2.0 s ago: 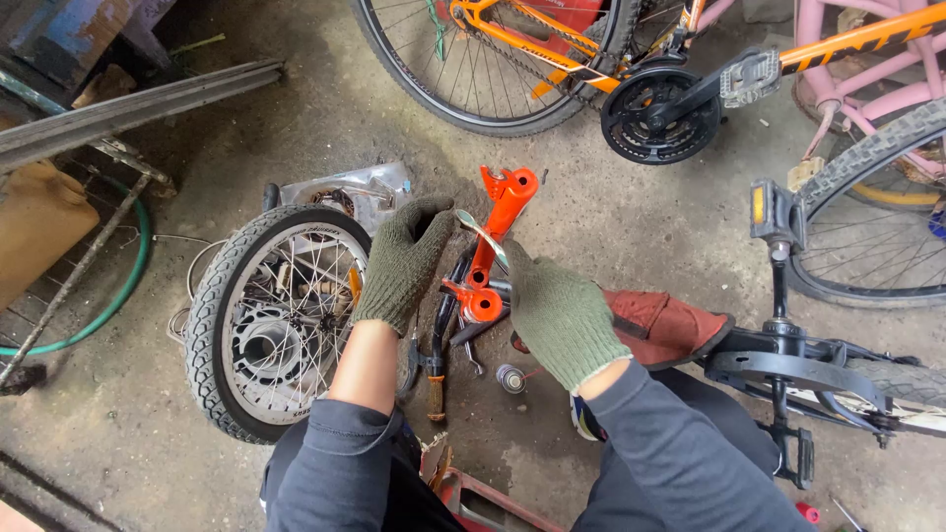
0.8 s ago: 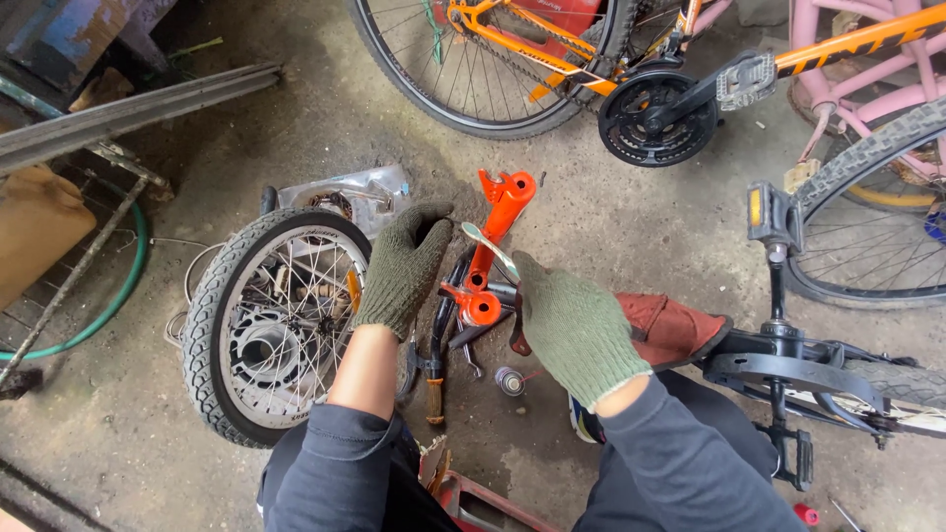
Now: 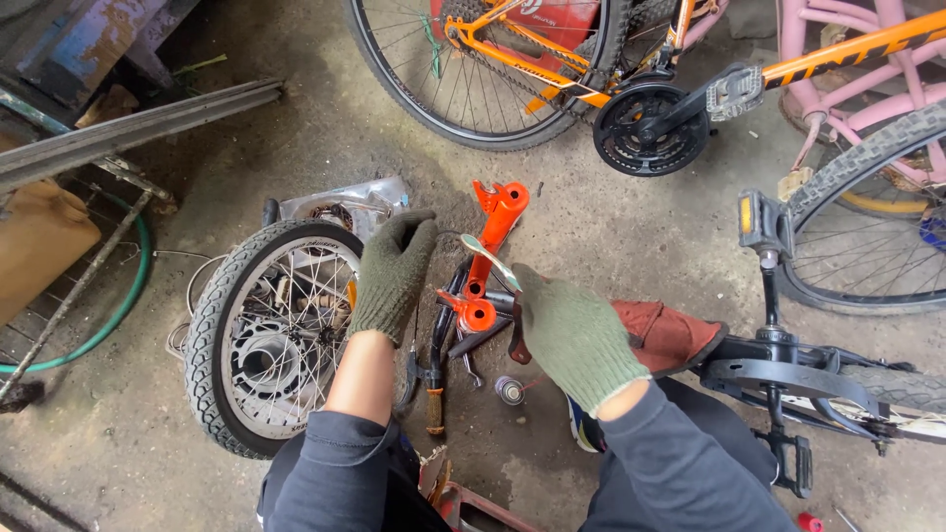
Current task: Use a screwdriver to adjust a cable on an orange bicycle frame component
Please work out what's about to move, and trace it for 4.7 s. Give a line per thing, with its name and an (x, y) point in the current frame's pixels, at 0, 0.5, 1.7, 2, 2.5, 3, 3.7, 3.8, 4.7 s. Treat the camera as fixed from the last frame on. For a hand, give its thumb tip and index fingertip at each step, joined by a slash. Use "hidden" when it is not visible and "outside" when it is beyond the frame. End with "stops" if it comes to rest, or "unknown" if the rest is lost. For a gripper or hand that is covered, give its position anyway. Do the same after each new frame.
white and green toothbrush: (495, 262) (490, 250) (463, 263) (473, 268) (501, 267) (501, 266) (505, 279) (502, 274) (495, 270)
small metal bolt: (448, 233) (459, 236) hidden hidden (463, 237) stops
left hand: (431, 215)/(433, 203) (454, 223)/(453, 210) (420, 215)/(407, 196) (454, 235)/(454, 218) (466, 240)/(468, 225) (451, 237)/(457, 222) (461, 230)/(465, 222) (459, 231)/(464, 222) (462, 239)/(468, 223)
right hand: (509, 301)/(528, 300) (494, 281)/(520, 294) (486, 276)/(485, 262) (480, 299)/(479, 297) (520, 327)/(514, 300) (498, 304)/(512, 276) (535, 301)/(517, 300) (523, 323)/(507, 323) (507, 289)/(508, 298)

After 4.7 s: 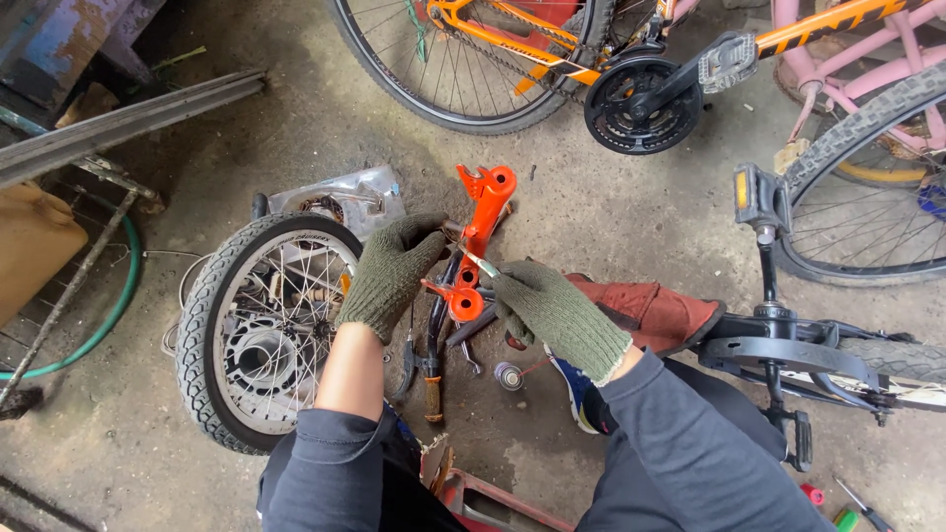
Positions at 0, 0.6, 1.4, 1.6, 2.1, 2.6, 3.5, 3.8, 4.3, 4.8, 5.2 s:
white and green toothbrush: (482, 265) (476, 269) (482, 284) (479, 264) (481, 263) (479, 266) (477, 264) (479, 273) stops
left hand: (447, 233)/(452, 216) (467, 230)/(463, 212) (476, 248)/(468, 217) (465, 240)/(463, 214) (453, 223)/(454, 211) (444, 225)/(444, 209) (446, 222)/(448, 212) (447, 223)/(446, 208) (447, 222)/(450, 214) (447, 223)/(451, 212) (457, 220)/(460, 212)
right hand: (494, 283)/(496, 292) (476, 271)/(475, 280) (470, 290)/(478, 314) (481, 286)/(478, 304) (486, 289)/(482, 305) (487, 293)/(483, 308) (488, 291)/(482, 304) (501, 299)/(494, 310) (492, 292)/(485, 303) (502, 292)/(494, 303) (505, 296)/(495, 304)

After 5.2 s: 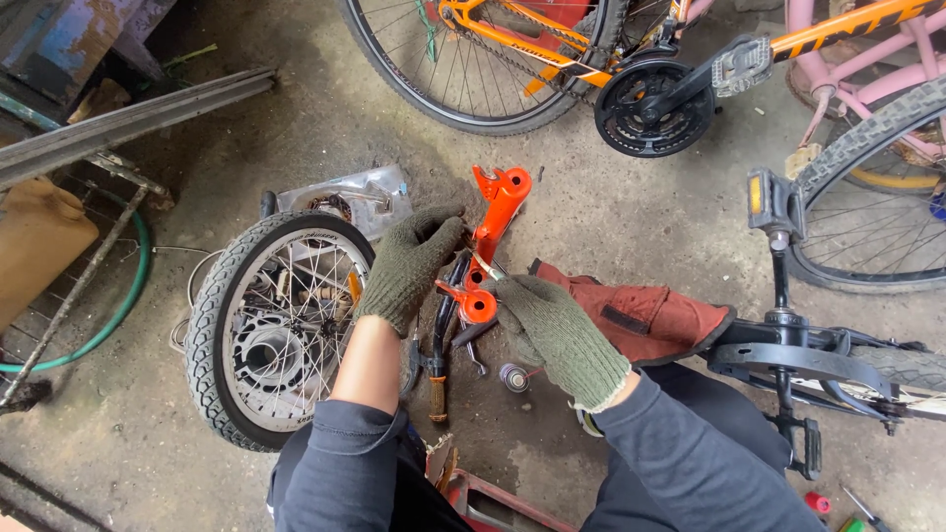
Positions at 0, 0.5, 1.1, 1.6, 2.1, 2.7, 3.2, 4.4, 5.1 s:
white and green toothbrush: (491, 269) (491, 271) (506, 276) (516, 266) (523, 267) (514, 265) (521, 263) (496, 258) (496, 257)
right hand: (511, 296)/(501, 305) (511, 296)/(499, 304) (530, 295)/(521, 305) (536, 276)/(529, 285) (549, 285)/(543, 291) (530, 273)/(527, 276) (542, 279)/(541, 279) (505, 299)/(509, 270) (500, 299)/(507, 268)

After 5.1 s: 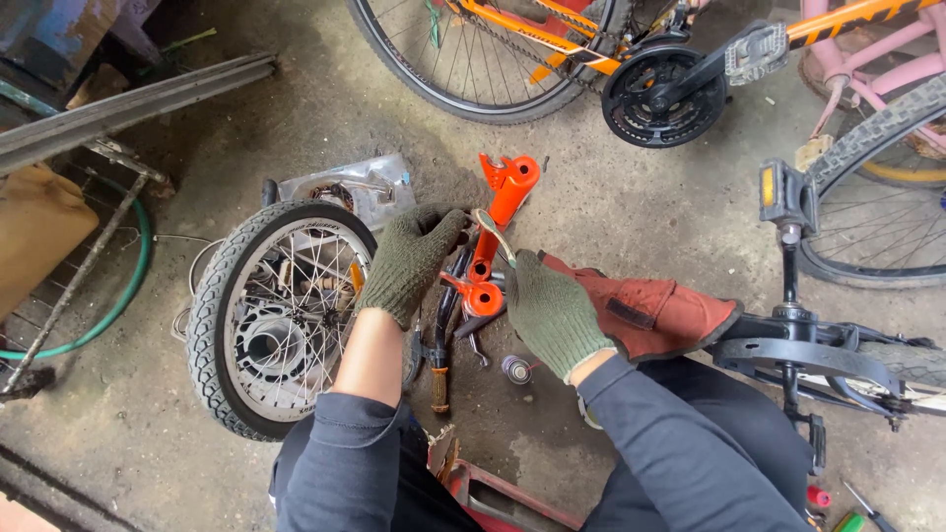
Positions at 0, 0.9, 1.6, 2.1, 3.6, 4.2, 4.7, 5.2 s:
white and green toothbrush: (504, 244) (486, 233) (478, 242) (501, 246) (502, 249) (497, 240) (499, 232) (492, 231)
left hand: (467, 210)/(474, 212) (444, 206)/(446, 189) (464, 201)/(467, 197) (473, 219)/(471, 198) (460, 218)/(468, 194) (468, 214)/(465, 198) (449, 199)/(455, 193) (446, 207)/(445, 187)
right hand: (508, 285)/(515, 254) (481, 275)/(509, 255) (473, 257)/(497, 256) (499, 266)/(501, 260) (504, 287)/(514, 257) (512, 275)/(520, 225) (514, 272)/(523, 228) (505, 260)/(515, 225)

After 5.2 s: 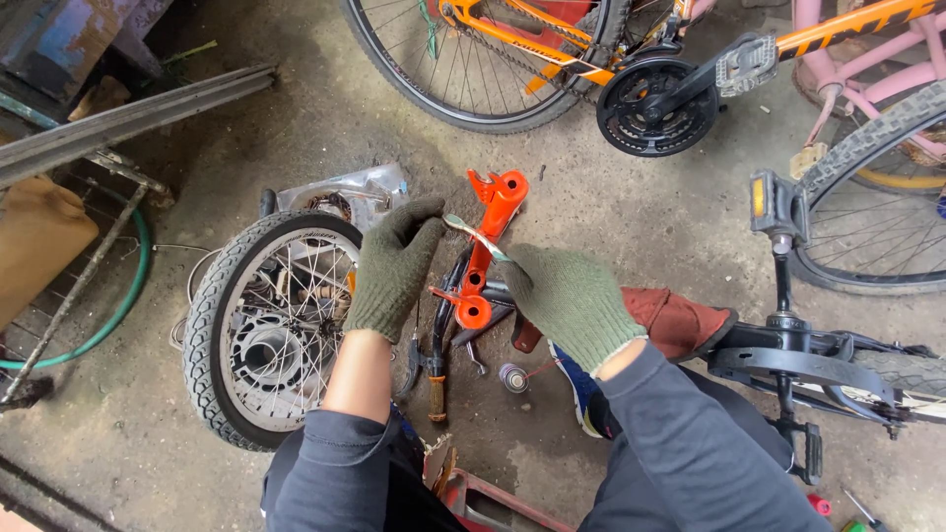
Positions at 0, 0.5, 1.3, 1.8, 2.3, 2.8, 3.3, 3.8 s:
white and green toothbrush: (486, 242) (490, 246) (473, 249) (464, 265) (491, 261) (498, 262) stops
left hand: (439, 219)/(439, 199) (447, 226)/(455, 210) (450, 215)/(448, 196) (449, 228)/(441, 205) (464, 234)/(456, 209) (455, 232)/(454, 218) stops
right hand: (498, 271)/(509, 236) (501, 267)/(509, 240) (498, 309)/(491, 290) (493, 319)/(492, 286) (517, 292)/(507, 275) (510, 294)/(507, 285) (500, 301)/(499, 282) (512, 291)/(504, 284)

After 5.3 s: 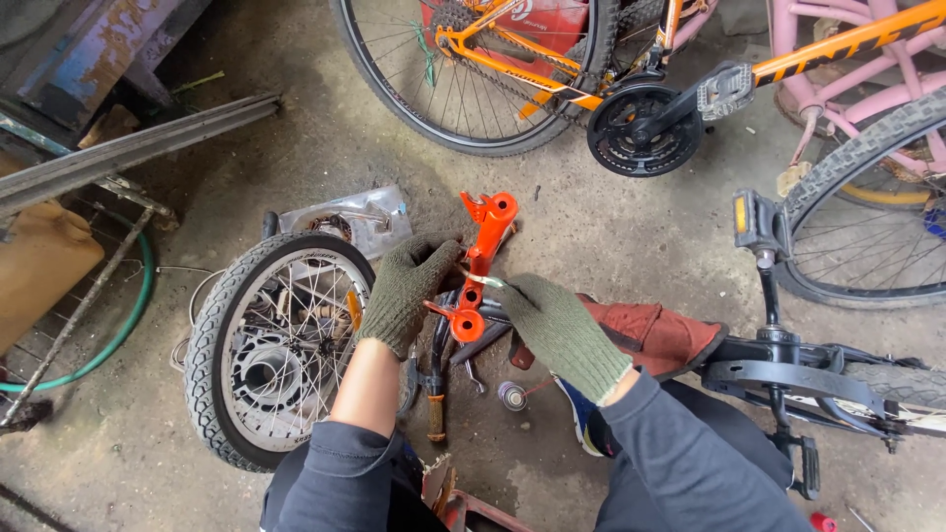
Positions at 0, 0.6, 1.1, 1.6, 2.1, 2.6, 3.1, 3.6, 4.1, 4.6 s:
white and green toothbrush: (492, 282) (499, 277) (489, 264) (483, 275) (484, 265) (492, 269) (483, 265) stops
small metal bolt: (464, 254) (466, 255) (458, 245) (454, 248) (450, 247) stops
left hand: (463, 237)/(464, 239) (465, 241)/(462, 237) (462, 236)/(461, 227) (446, 238)/(453, 227) (444, 238)/(449, 227) (437, 235)/(444, 227) (442, 236)/(448, 229) (443, 235)/(449, 227) (438, 233)/(445, 224) (433, 231)/(438, 227)
right hand: (497, 322)/(490, 325) (503, 289)/(494, 303) (494, 291)/(503, 310) (487, 302)/(503, 318) (487, 292)/(512, 312) (505, 279)/(523, 313) (497, 292)/(521, 321) (483, 269)/(506, 310) (490, 317)/(517, 317) (485, 314)/(523, 310)

